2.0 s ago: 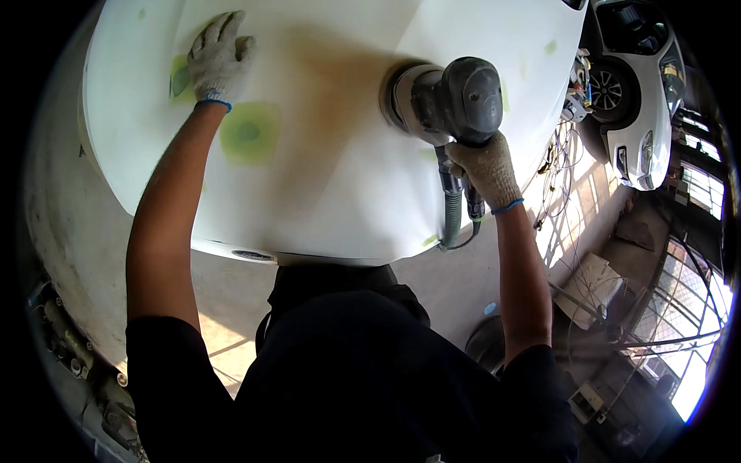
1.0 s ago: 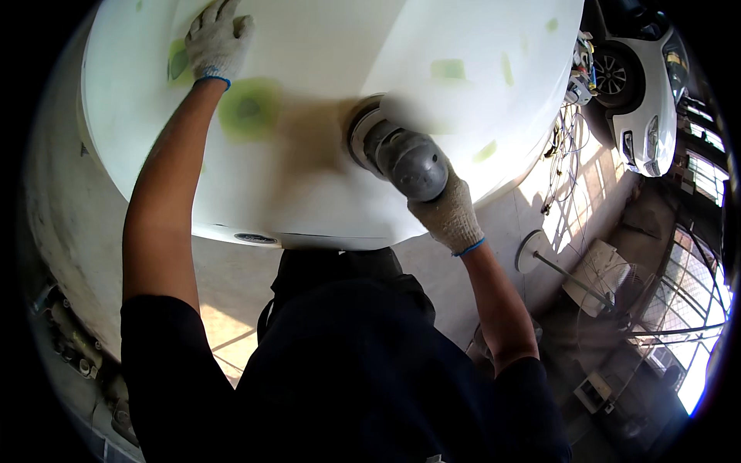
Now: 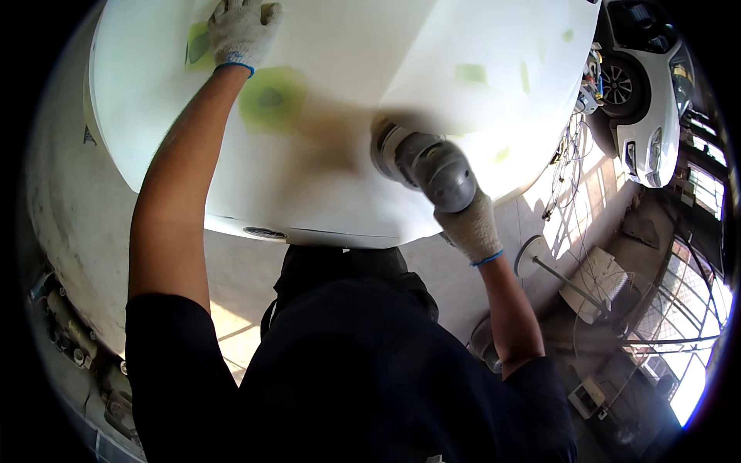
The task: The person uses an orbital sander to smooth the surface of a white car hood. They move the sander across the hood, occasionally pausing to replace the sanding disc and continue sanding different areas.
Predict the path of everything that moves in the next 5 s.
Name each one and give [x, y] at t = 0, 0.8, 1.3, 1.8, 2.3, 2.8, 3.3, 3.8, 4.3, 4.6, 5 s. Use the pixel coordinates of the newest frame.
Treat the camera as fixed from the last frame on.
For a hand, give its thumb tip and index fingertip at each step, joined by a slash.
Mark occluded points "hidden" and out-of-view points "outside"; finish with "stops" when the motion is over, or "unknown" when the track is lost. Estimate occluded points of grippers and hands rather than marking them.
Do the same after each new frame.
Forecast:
grey orbital sander: [424, 163] [423, 170] [533, 13] [419, 162] [384, 189] [421, 142] [362, 243] [353, 228] [388, 220] [377, 223] [386, 227]
right hand: [440, 201]/[454, 161] [443, 203]/[457, 158] [536, 44]/[537, 48] [433, 204]/[446, 165] [405, 229]/[421, 182] [435, 189]/[445, 157] [383, 270]/[388, 221] [375, 265]/[386, 215] [392, 257]/[413, 206] [387, 260]/[407, 208] [373, 263]/[410, 227]

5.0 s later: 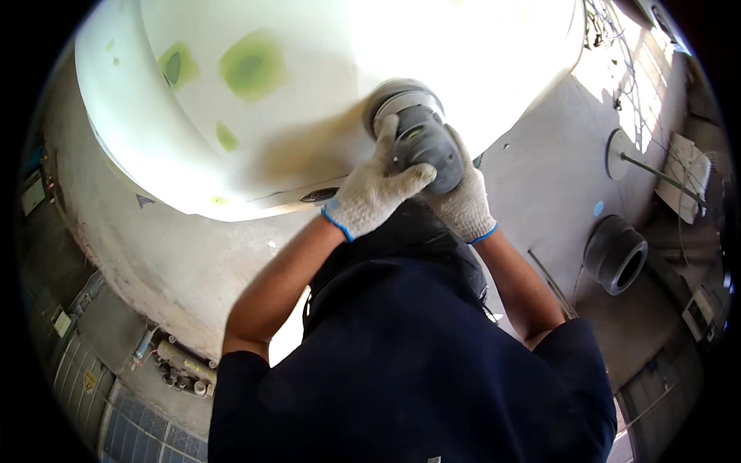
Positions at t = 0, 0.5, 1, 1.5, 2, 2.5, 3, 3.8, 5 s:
grey orbital sander: [417, 134] [448, 8] [429, 114] [367, 209] [496, 144] [334, 203] [522, 128] [440, 160] [479, 17]
left hand: [423, 176]/[388, 128] [222, 43]/[206, 22] [223, 44]/[207, 23] [216, 47]/[202, 27] [223, 35]/[207, 13] outside outside outside outside
right hand: [422, 182]/[447, 125] [450, 39]/[462, 45] [428, 154]/[444, 135] [378, 235]/[400, 196] [487, 178]/[495, 172] [360, 230]/[363, 187] [512, 160]/[520, 152] [449, 202]/[472, 152] [487, 58]/[498, 28]

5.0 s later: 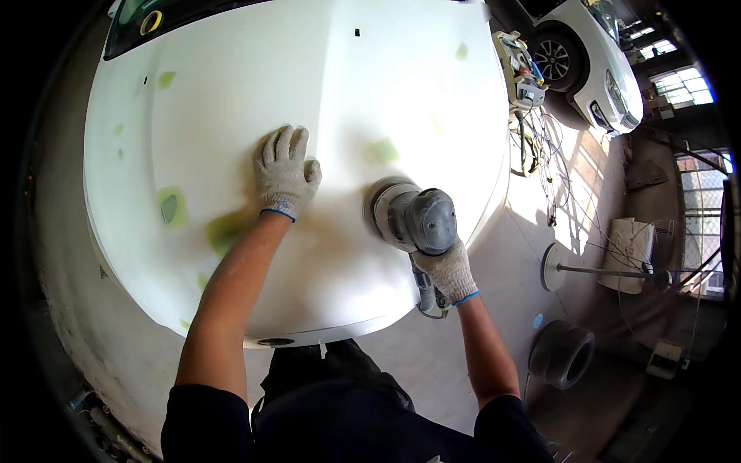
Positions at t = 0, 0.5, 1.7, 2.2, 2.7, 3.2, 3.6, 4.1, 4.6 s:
grey orbital sander: [413, 216] [401, 142] [437, 133] [438, 143] [409, 145] [427, 148] [406, 142] [378, 126] [431, 157]
right hand: [415, 253]/[427, 223] [417, 178]/[422, 175] [444, 163]/[446, 167] [444, 174]/[447, 175] [421, 182]/[428, 177] [437, 179]/[441, 180] [417, 169]/[426, 162] [380, 157]/[393, 139] [432, 186]/[442, 187]

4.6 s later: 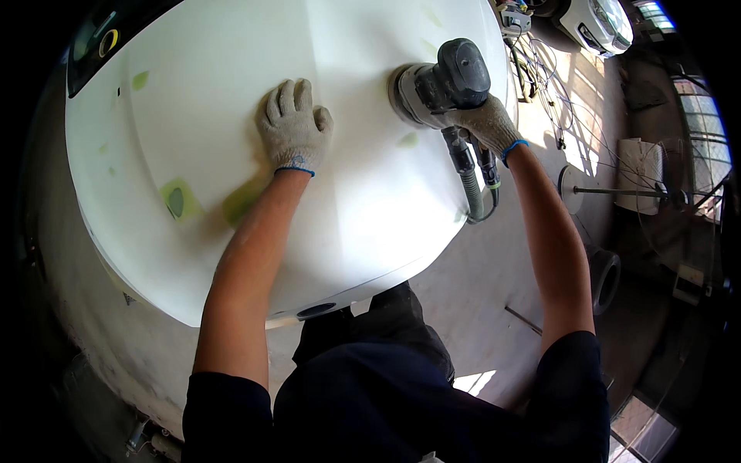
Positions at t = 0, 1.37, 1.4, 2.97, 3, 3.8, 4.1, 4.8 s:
grey orbital sander: [440, 84] [436, 197] [437, 195] [385, 150] [385, 150] [415, 203] [474, 229] [463, 238]
left hand: [317, 108]/[304, 81] [308, 116]/[297, 86] [309, 116]/[298, 86] outside outside [380, 294]/[389, 288] [396, 264]/[403, 222] [459, 273]/[434, 265]
right hand: [448, 113]/[456, 113] [461, 226]/[459, 185] [460, 225]/[460, 183] [411, 178]/[410, 141] [411, 178]/[410, 142] [447, 235]/[442, 218] [487, 266]/[476, 235] [465, 241]/[445, 206]

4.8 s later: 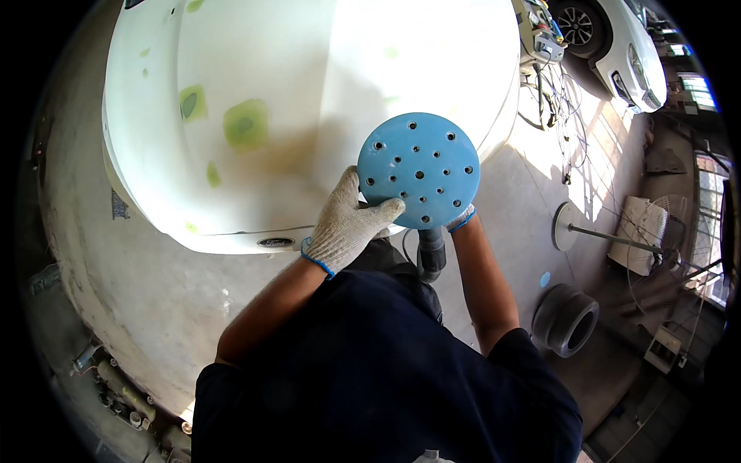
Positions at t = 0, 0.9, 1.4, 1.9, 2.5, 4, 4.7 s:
grey orbital sander: [419, 179] [338, 201] [323, 215] [327, 217] [340, 211] [404, 138] [421, 118]
left hand: [402, 195]/[382, 188] [365, 229]/[357, 186] [346, 239]/[343, 208] [350, 237]/[351, 210] [351, 228]/[352, 202] [309, 75]/[303, 51] [310, 75]/[305, 51]
right hand: [424, 191]/[414, 158] [370, 229]/[369, 191] [364, 241]/[362, 199] [367, 249]/[359, 199] [378, 243]/[370, 192] [422, 163]/[429, 127] [435, 145]/[444, 121]

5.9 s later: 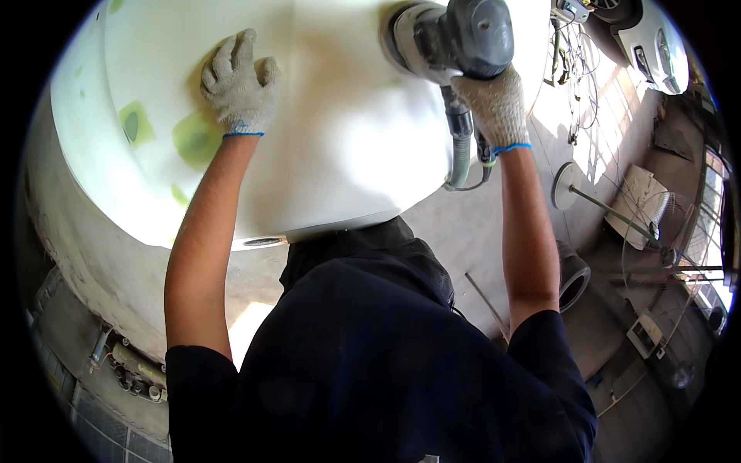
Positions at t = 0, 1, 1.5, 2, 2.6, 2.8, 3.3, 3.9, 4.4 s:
grey orbital sander: [448, 41] [434, 19] [422, 132] [418, 97] [395, 42] [403, 13] [445, 46] outside [390, 15]
right hand: [456, 81]/[466, 74] [435, 56]/[449, 42] [439, 166]/[454, 129] [440, 132]/[449, 97] [418, 76]/[430, 53] [428, 34]/[438, 18] [464, 82]/[472, 70] [465, 34]/[472, 35] [413, 39]/[426, 20]

